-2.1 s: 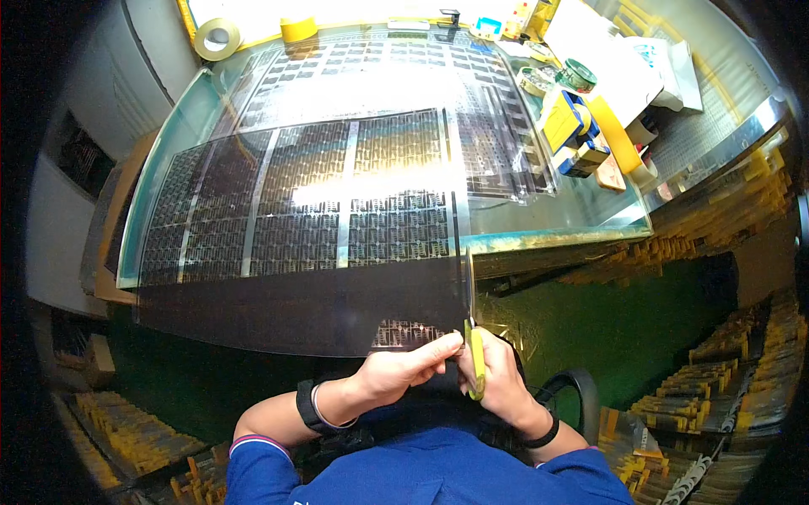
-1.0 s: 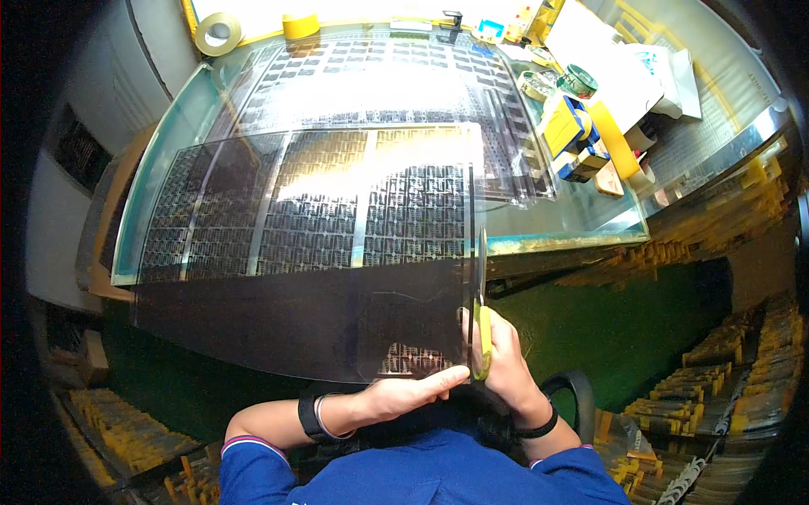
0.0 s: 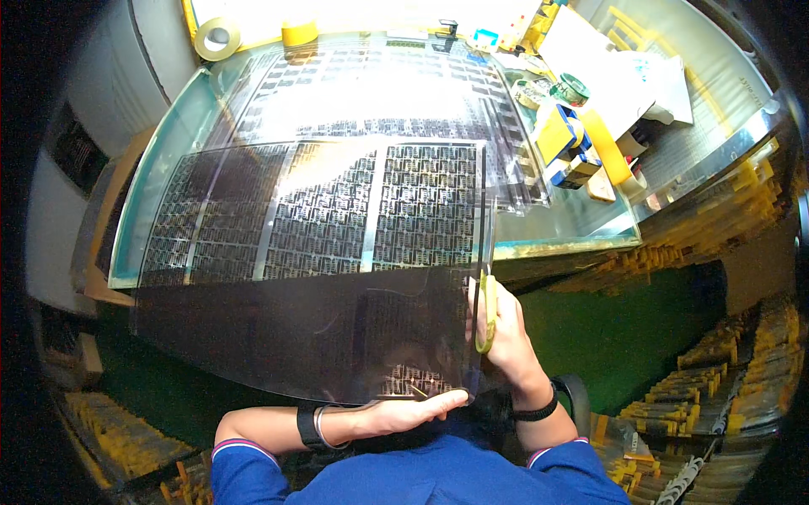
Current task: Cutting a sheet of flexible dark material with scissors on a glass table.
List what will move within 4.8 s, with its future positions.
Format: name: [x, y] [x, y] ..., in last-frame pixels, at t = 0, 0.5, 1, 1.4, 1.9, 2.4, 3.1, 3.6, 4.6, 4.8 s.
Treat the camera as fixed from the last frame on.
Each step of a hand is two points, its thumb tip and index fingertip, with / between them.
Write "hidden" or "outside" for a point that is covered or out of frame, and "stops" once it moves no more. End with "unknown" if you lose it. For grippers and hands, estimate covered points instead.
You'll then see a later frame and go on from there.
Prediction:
scissors with yellow-green handles: [489, 275] [493, 259] [504, 246] [517, 238] [512, 280] [435, 340] [455, 315] [460, 321] [552, 285] [534, 295]
dark patterned film sheet: [316, 263] [313, 266] [321, 268] [329, 268] [335, 204] [284, 193] [312, 202] [275, 190] [340, 208] [324, 222]
left hand: [466, 394]/[459, 415] [462, 404]/[461, 420] [457, 411]/[466, 419] [461, 417]/[455, 437] [315, 376]/[317, 390] [396, 279]/[412, 281] [438, 286]/[445, 296] [372, 308]/[378, 312] [138, 261]/[104, 227] [315, 414]/[325, 392]
right hand: [472, 293]/[470, 301] [474, 277]/[472, 289] [488, 262]/[483, 277] [498, 254]/[492, 263] [492, 293]/[489, 315] [416, 358]/[420, 373] [439, 323]/[415, 329] [449, 339]/[432, 350] [516, 287]/[517, 291] [485, 301]/[497, 302]

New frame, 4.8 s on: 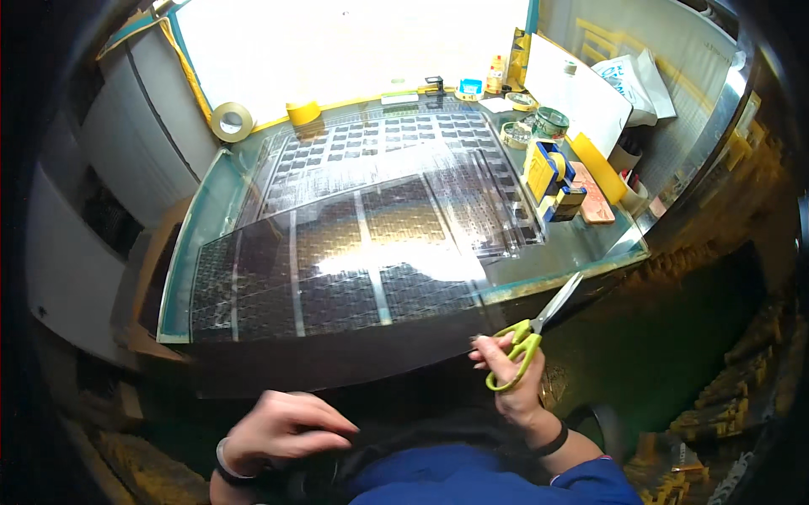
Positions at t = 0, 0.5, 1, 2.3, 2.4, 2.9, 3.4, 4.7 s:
scissors with yellow-green handles: [533, 330] [479, 365] [454, 363] [462, 385] [462, 385] [460, 386] [463, 380] [476, 357]
dark patterned film sheet: [339, 288] [292, 293] [299, 300] [301, 296] [301, 296] [298, 300] [303, 305] [322, 321]
left hand: [338, 445]/[347, 427] [417, 333]/[431, 340] [436, 340]/[445, 345] [427, 357]/[434, 359] [427, 357]/[434, 359] [428, 356]/[434, 362] [435, 367]/[436, 382] [460, 406]/[457, 424]
right hand: [488, 341]/[499, 341] [466, 374]/[444, 391] [439, 373]/[419, 386] [445, 403]/[459, 414] [445, 402]/[461, 415] [444, 400]/[462, 416] [446, 396]/[460, 411] [461, 373]/[466, 386]

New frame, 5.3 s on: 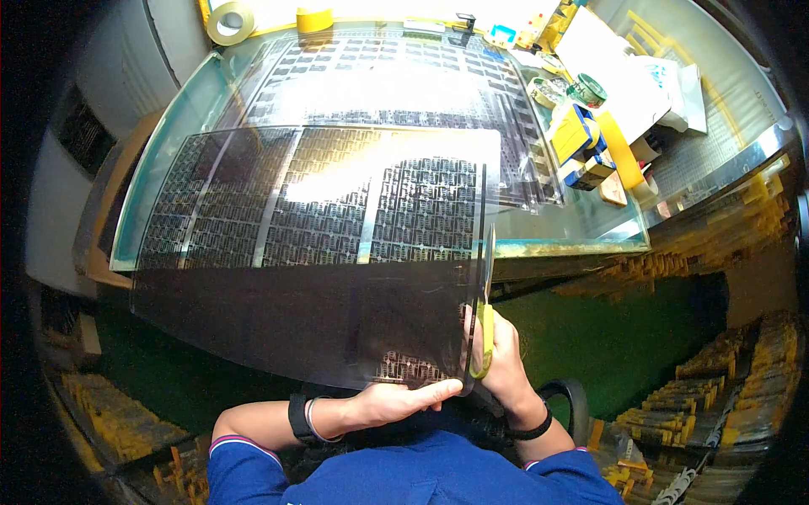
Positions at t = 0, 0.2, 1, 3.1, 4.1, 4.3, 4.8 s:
scissors with yellow-green handles: [487, 303] [491, 291] [503, 272] [440, 334] [453, 326] [487, 310] [472, 300]
dark patterned film sheet: [315, 251] [318, 251] [325, 255] [299, 183] [300, 187] [282, 188] [207, 152]
left hand: [458, 386]/[451, 400] [459, 391]/[454, 408] [455, 405]/[444, 421] [422, 268]/[433, 278] [414, 302]/[421, 306] [356, 308]/[364, 310] [154, 279]/[142, 253]
right hand: [469, 317]/[464, 327] [471, 311]/[468, 317] [483, 290]/[478, 295] [423, 349]/[419, 366] [449, 346]/[431, 360] [464, 333]/[454, 332] [451, 320]/[451, 318]

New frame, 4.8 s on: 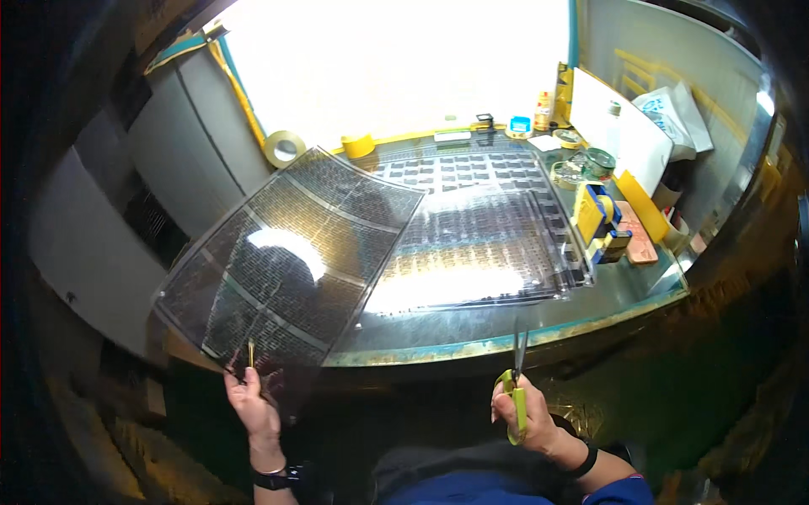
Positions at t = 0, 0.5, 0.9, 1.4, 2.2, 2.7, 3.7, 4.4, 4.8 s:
scissors with yellow-green handles: [516, 381] [585, 370] [559, 326] [574, 284] [549, 295] [532, 301] [556, 300] [510, 364] [578, 340]
dark patterned film sheet: [288, 271] [408, 266] [441, 258] [444, 242] stops
dark patterned film sheet: [202, 308] [202, 308] [202, 308] [202, 308] [202, 308] [204, 307] [187, 299] [346, 315] [385, 315]
left hand: [251, 368]/[240, 348] [277, 292]/[267, 272] [379, 336]/[359, 297] [225, 316]/[214, 298] [248, 373]/[231, 360] [249, 376]/[245, 369] [213, 318]/[212, 305] [447, 428]/[430, 378] [289, 368]/[308, 384]
right hand: [497, 399]/[501, 398] [565, 386]/[553, 385] [537, 333]/[552, 335] [547, 289]/[536, 283] [541, 296]/[541, 304] [524, 293]/[523, 304] [530, 295]/[530, 297] [474, 389]/[482, 387] [545, 354]/[551, 356]

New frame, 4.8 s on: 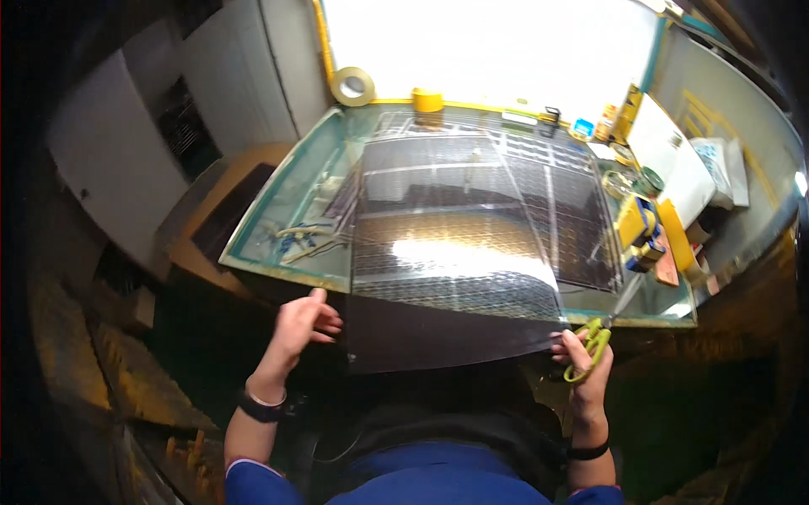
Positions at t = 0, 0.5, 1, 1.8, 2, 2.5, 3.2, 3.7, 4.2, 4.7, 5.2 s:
scissors with yellow-green handles: [604, 327] [593, 324] [591, 315] [516, 371] [519, 367] [520, 364] [516, 376] [518, 387] [515, 386] [519, 383] [526, 381]
dark patterned film sheet: [445, 252] [444, 245] [395, 205] [439, 255] [446, 259] [452, 259] [437, 259] [439, 262] [429, 263] [434, 270] [437, 275]
left hand: [319, 290]/[331, 312] [368, 289]/[376, 289] [388, 309]/[400, 307] [514, 328]/[518, 337] [519, 332]/[521, 342] [527, 336]/[523, 349] [511, 342]/[514, 343] [504, 352]/[506, 354] [502, 350]/[505, 358] [505, 368]/[502, 380] [507, 387]/[508, 398]
right hand: [572, 333]/[576, 336] [559, 337]/[568, 342] [559, 316]/[558, 321] [501, 375]/[482, 379] [502, 369]/[487, 373] [511, 366]/[490, 369] [503, 381]/[489, 391] [500, 396]/[508, 412] [498, 395]/[504, 415] [502, 393]/[508, 412] [507, 394]/[508, 404]

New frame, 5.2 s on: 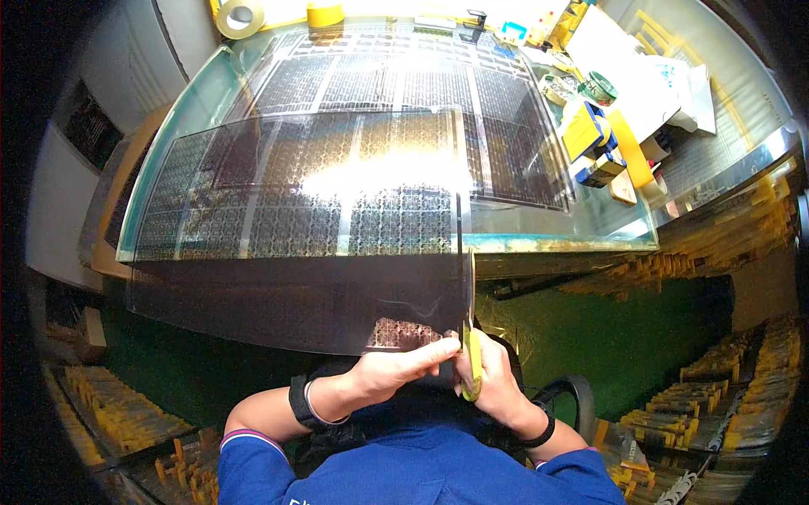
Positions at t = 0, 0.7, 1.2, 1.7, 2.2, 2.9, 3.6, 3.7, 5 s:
scissors with yellow-green handles: [471, 327] [479, 315] [487, 301] [502, 282] [517, 265] [526, 239] [508, 294] [498, 305] [470, 319]
dark patterned film sheet: [303, 230] [311, 241] [316, 252] [325, 257] [335, 259] [336, 259] [344, 184] [347, 182] [331, 193]
left hand: [449, 342]/[454, 353] [461, 369]/[457, 388] [459, 386]/[468, 394] [464, 403]/[470, 409] [465, 414]/[458, 428] [457, 419]/[456, 433] [263, 328]/[275, 343] [250, 319]/[263, 331] [454, 297]/[459, 306]
right hand: [452, 347]/[455, 356] [460, 332]/[460, 344] [467, 314]/[466, 330] [478, 299]/[476, 307] [492, 284]/[487, 282] [505, 253]/[498, 263] [492, 301]/[490, 317] [479, 312]/[477, 328] [458, 333]/[431, 343]

